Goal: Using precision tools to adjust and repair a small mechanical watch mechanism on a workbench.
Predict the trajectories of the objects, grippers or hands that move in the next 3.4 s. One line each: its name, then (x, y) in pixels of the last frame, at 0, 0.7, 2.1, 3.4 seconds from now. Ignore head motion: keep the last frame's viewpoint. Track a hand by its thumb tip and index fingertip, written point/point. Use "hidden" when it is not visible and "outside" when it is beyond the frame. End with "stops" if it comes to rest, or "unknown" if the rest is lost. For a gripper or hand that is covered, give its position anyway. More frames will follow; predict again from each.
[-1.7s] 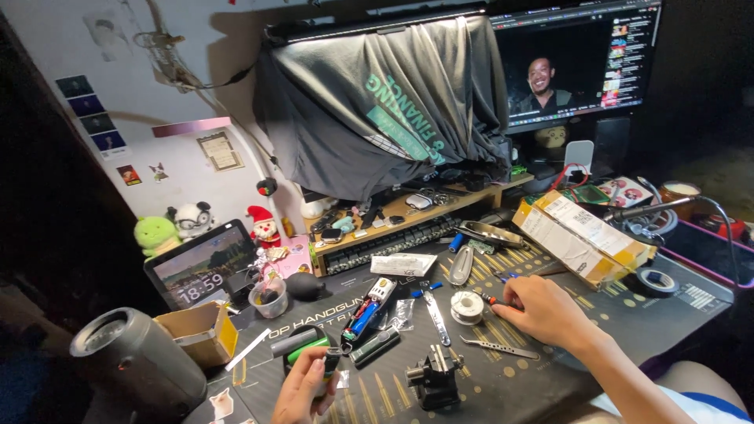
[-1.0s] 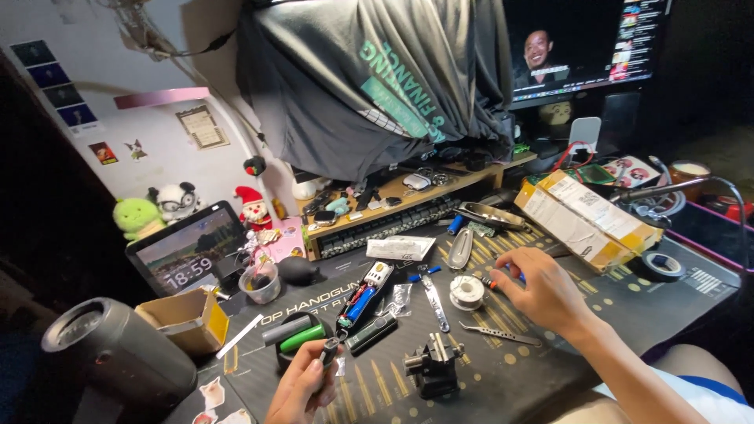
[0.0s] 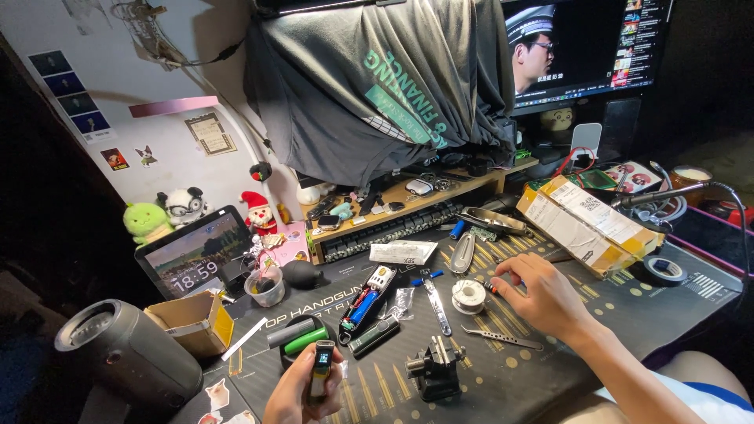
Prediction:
small handheld device with lit display: (320, 367) (334, 367) (343, 378) (351, 375)
left hand: (314, 344)/(342, 361) (326, 355)/(350, 351) (337, 362)/(347, 345) (344, 370)/(365, 362)
right hand: (495, 282)/(499, 280) (494, 284)/(496, 280) (491, 284)/(491, 278) (391, 222)/(383, 216)

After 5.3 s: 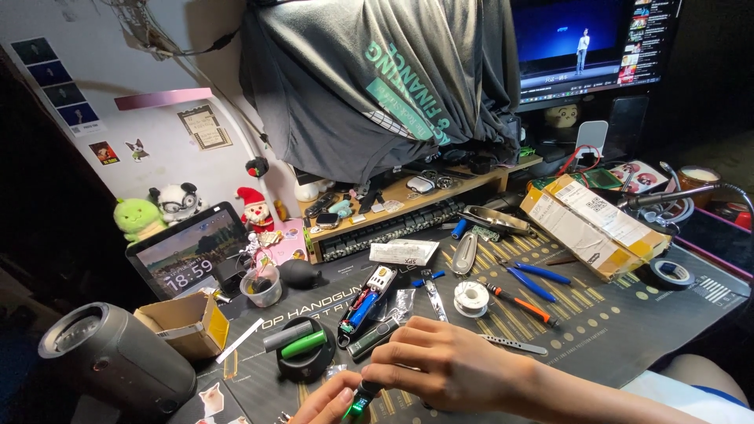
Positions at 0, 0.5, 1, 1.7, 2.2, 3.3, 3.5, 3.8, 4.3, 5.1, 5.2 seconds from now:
small handheld device with lit display: (359, 404) (360, 405) (361, 407) (367, 409) (368, 409) (372, 413) stops
small black plug adapter: (371, 387) (370, 389) (373, 391) (380, 393) (385, 388) (391, 393) (391, 395) (391, 395) (392, 394) (392, 400) (391, 400)
left hand: (354, 389)/(373, 394) (355, 390)/(372, 389) (355, 390)/(377, 397) (360, 397)/(378, 403) (361, 396)/(379, 400) (367, 409)/(380, 399) (367, 410)/(380, 399) (368, 411)/(380, 397) (367, 409)/(380, 398) (372, 403)/(382, 403) (371, 403)/(380, 402)
right hand: (392, 378)/(368, 375) (383, 385)/(362, 374) (387, 390)/(375, 379) (379, 400)/(404, 388) (382, 398)/(381, 383) (388, 410)/(383, 393) (387, 411)/(383, 396) (386, 411)/(382, 396) (385, 409)/(384, 395) (386, 413)/(376, 404) (386, 415)/(374, 402)

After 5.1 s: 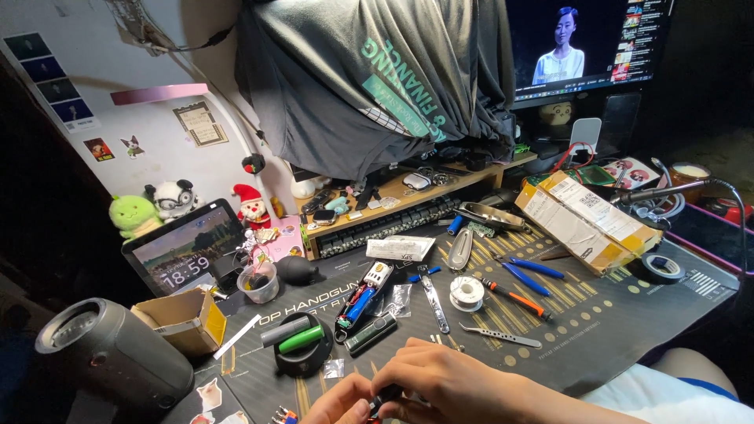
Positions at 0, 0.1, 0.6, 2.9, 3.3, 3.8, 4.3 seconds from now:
small handheld device with lit display: (375, 408) (373, 407) (362, 402) (351, 382) (305, 347) (310, 349) (370, 397)
small black plug adapter: (390, 392) (389, 392) (417, 319) hidden hidden hidden hidden
left hand: (370, 397)/(379, 397) (369, 397)/(377, 396) (361, 391)/(375, 391) (366, 390)/(372, 366) (318, 350)/(323, 348) (328, 362)/(323, 330) (367, 409)/(376, 379)
right hand: (384, 405)/(374, 396) (384, 407)/(372, 394) (413, 330)/(410, 324) (411, 232)/(408, 226) (398, 301)/(393, 296) (385, 339)/(380, 321) (391, 333)/(387, 325)

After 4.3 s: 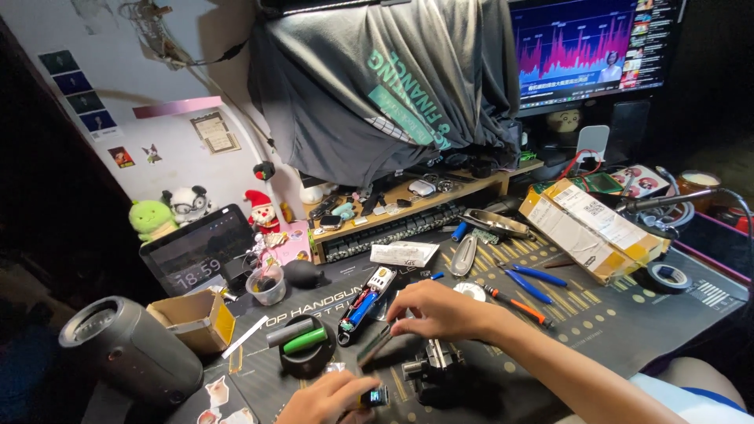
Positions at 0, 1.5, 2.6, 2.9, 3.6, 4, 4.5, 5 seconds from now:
long silver strip: hidden (437, 315) (422, 308) stops
left hand: (370, 410)/(379, 380) (379, 418)/(378, 392) (374, 403)/(372, 388) (369, 402)/(373, 390) (373, 403)/(379, 394) (379, 412)/(386, 405) (382, 416)/(390, 408) (385, 416)/(391, 405)
right hand: (393, 336)/(390, 328) (432, 291)/(424, 290) (425, 298)/(423, 295) (408, 361)/(394, 354) (407, 415)/(404, 403) (402, 421)/(404, 407) (405, 411)/(416, 403) (396, 412)/(387, 392)

